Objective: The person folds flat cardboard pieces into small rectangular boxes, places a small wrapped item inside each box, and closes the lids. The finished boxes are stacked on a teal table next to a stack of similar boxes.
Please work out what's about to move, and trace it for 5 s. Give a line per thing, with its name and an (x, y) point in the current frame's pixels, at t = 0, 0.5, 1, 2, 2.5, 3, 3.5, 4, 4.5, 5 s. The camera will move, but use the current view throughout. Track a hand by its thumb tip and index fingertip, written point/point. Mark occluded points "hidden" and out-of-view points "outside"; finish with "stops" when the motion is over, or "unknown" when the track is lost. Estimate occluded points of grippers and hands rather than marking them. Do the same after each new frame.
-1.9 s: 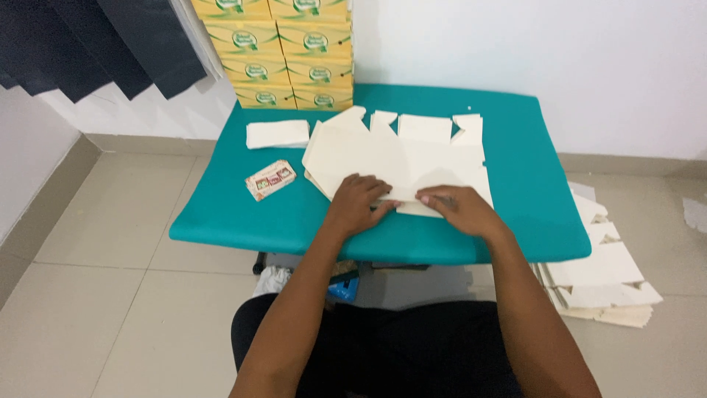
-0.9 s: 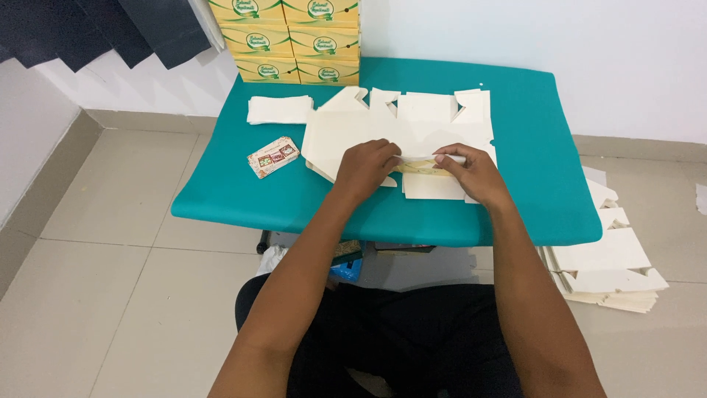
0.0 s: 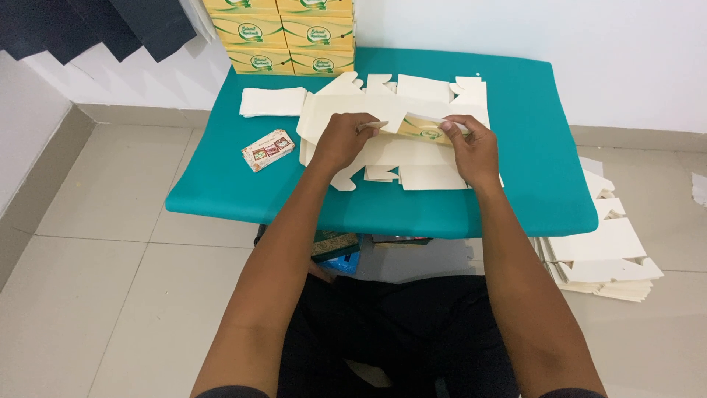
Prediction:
left hand: (374, 128)/(380, 122) (374, 136)/(382, 127) (405, 142)/(412, 133) (402, 154)/(413, 132) (401, 154)/(414, 132) (402, 152)/(409, 142) (407, 155)/(413, 147) (407, 153)/(412, 139) (410, 155)/(420, 132) (402, 153)/(413, 142)
right hand: (448, 120)/(444, 117) (429, 134)/(430, 134) (421, 140)/(416, 140) (459, 200)/(450, 151) (438, 151)/(436, 144) (446, 131)/(445, 128) (419, 142)/(418, 141) (422, 147)/(409, 131) (417, 152)/(421, 141) (415, 152)/(418, 147)

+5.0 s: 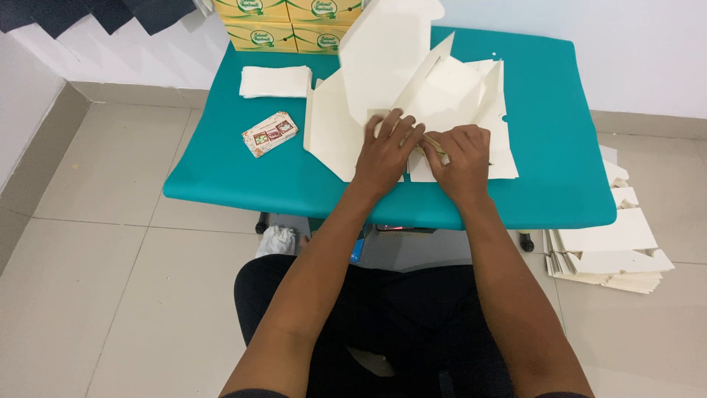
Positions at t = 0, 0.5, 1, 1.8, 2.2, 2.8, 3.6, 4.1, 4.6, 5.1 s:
left hand: (410, 140)/(422, 128) (433, 160)/(414, 135) (404, 141)/(400, 130) (400, 138)/(408, 95) (403, 143)/(412, 139) (409, 139)/(414, 122) (401, 130)/(403, 120) (397, 127)/(398, 120) (406, 132)/(408, 124) (399, 132)/(408, 120)
right hand: (424, 140)/(427, 134) (488, 129)/(515, 93) (490, 136)/(519, 99) (435, 146)/(434, 137) (419, 148)/(411, 142) (430, 126)/(424, 124) (435, 132)/(430, 119) (441, 125)/(433, 127) (437, 126)/(428, 129) (460, 132)/(451, 125)

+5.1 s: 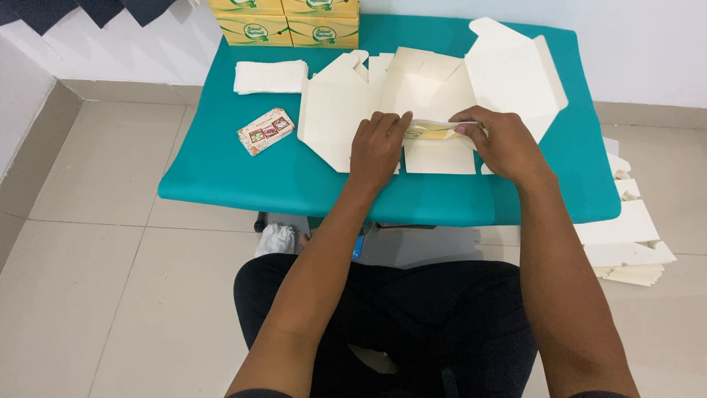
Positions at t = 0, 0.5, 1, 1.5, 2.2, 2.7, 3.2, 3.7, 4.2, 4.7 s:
yellow cardboard snack box: (435, 91) (433, 93) (432, 92) (432, 92) (428, 89) (421, 109) (421, 106) (422, 119) stops
left hand: (399, 127)/(408, 115) (410, 132)/(416, 120) (408, 133)/(419, 122) (407, 133)/(416, 124) (411, 126)/(414, 113) (379, 110)/(354, 83) (379, 114)/(350, 78) (375, 103)/(358, 81) (384, 106)/(377, 94) (381, 110)/(376, 97)
right hand: (461, 127)/(452, 120) (439, 121)/(437, 119) (442, 122)/(438, 112) (442, 122)/(437, 112) (436, 128)/(424, 125) (499, 74)/(532, 53) (475, 65)/(478, 63) (472, 112)/(471, 86) (466, 103)/(468, 102) (461, 106)/(464, 98)

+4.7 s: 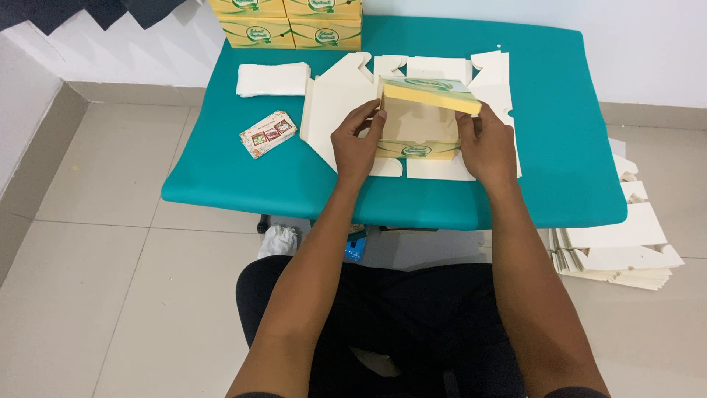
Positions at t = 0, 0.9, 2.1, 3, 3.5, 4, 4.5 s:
small red-printed packet: (267, 134) (267, 134) (267, 134) (267, 134) (261, 125) (280, 112) (425, 124)
left hand: (383, 113)/(378, 100) (384, 114)/(380, 100) (388, 107)/(373, 89) (259, 138)/(234, 111) (248, 130)/(238, 122) (263, 113)/(261, 109) (400, 121)/(395, 120)
right hand: (463, 109)/(466, 100) (460, 110)/(473, 96) (464, 94)/(471, 86) (477, 113)/(486, 83) (482, 109)/(488, 84) (491, 106)/(501, 82) (429, 136)/(426, 133)

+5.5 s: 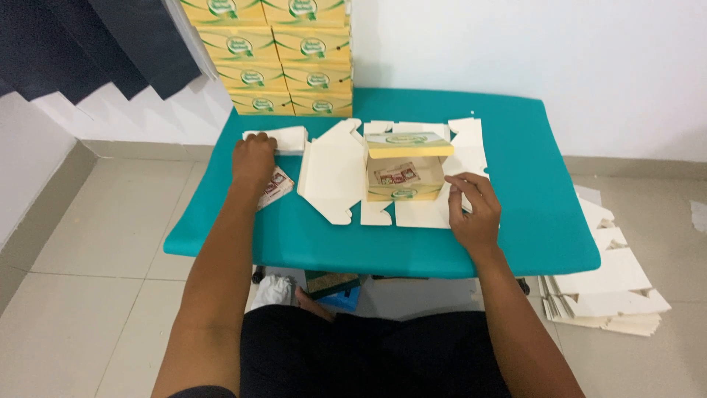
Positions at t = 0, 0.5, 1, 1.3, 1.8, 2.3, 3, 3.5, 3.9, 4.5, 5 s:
white folded napkin: (278, 138) (262, 99) (396, 176) (417, 179) (414, 172) hidden hidden hidden hidden hidden hidden
left hand: (267, 149)/(271, 148) (245, 110)/(245, 111) (369, 177)/(383, 167) (391, 184)/(407, 172) (390, 182)/(400, 169) (386, 185)/(399, 167) (388, 154)/(368, 132) (380, 156)/(372, 145) (379, 164)/(372, 151) (389, 167)/(370, 150) (389, 167)/(367, 141)
right hand: (457, 184)/(444, 178) (459, 186)/(452, 177) (404, 205)/(411, 180) (437, 182)/(435, 180) (436, 182)/(431, 172) (435, 179)/(437, 162) (442, 159)/(449, 138) (448, 161)/(444, 145) (438, 169)/(436, 154) (444, 166)/(446, 152) (436, 171)/(446, 148)

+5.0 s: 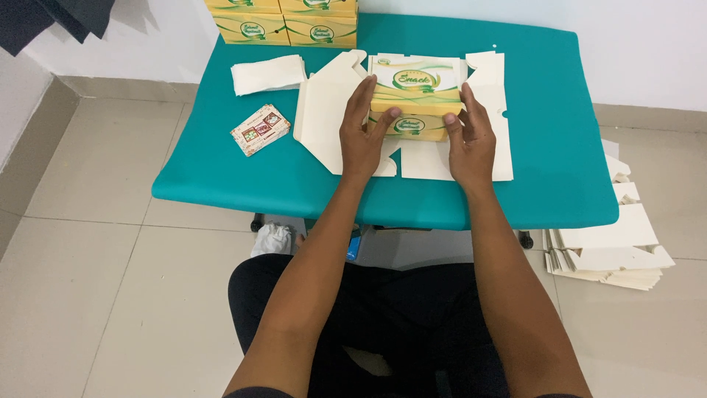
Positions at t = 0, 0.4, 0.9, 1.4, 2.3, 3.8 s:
left hand: (398, 107)/(374, 76) (401, 106)/(377, 83) (398, 102)/(370, 88) (399, 102)/(372, 100) (395, 106)/(377, 79) (386, 109)/(380, 83)

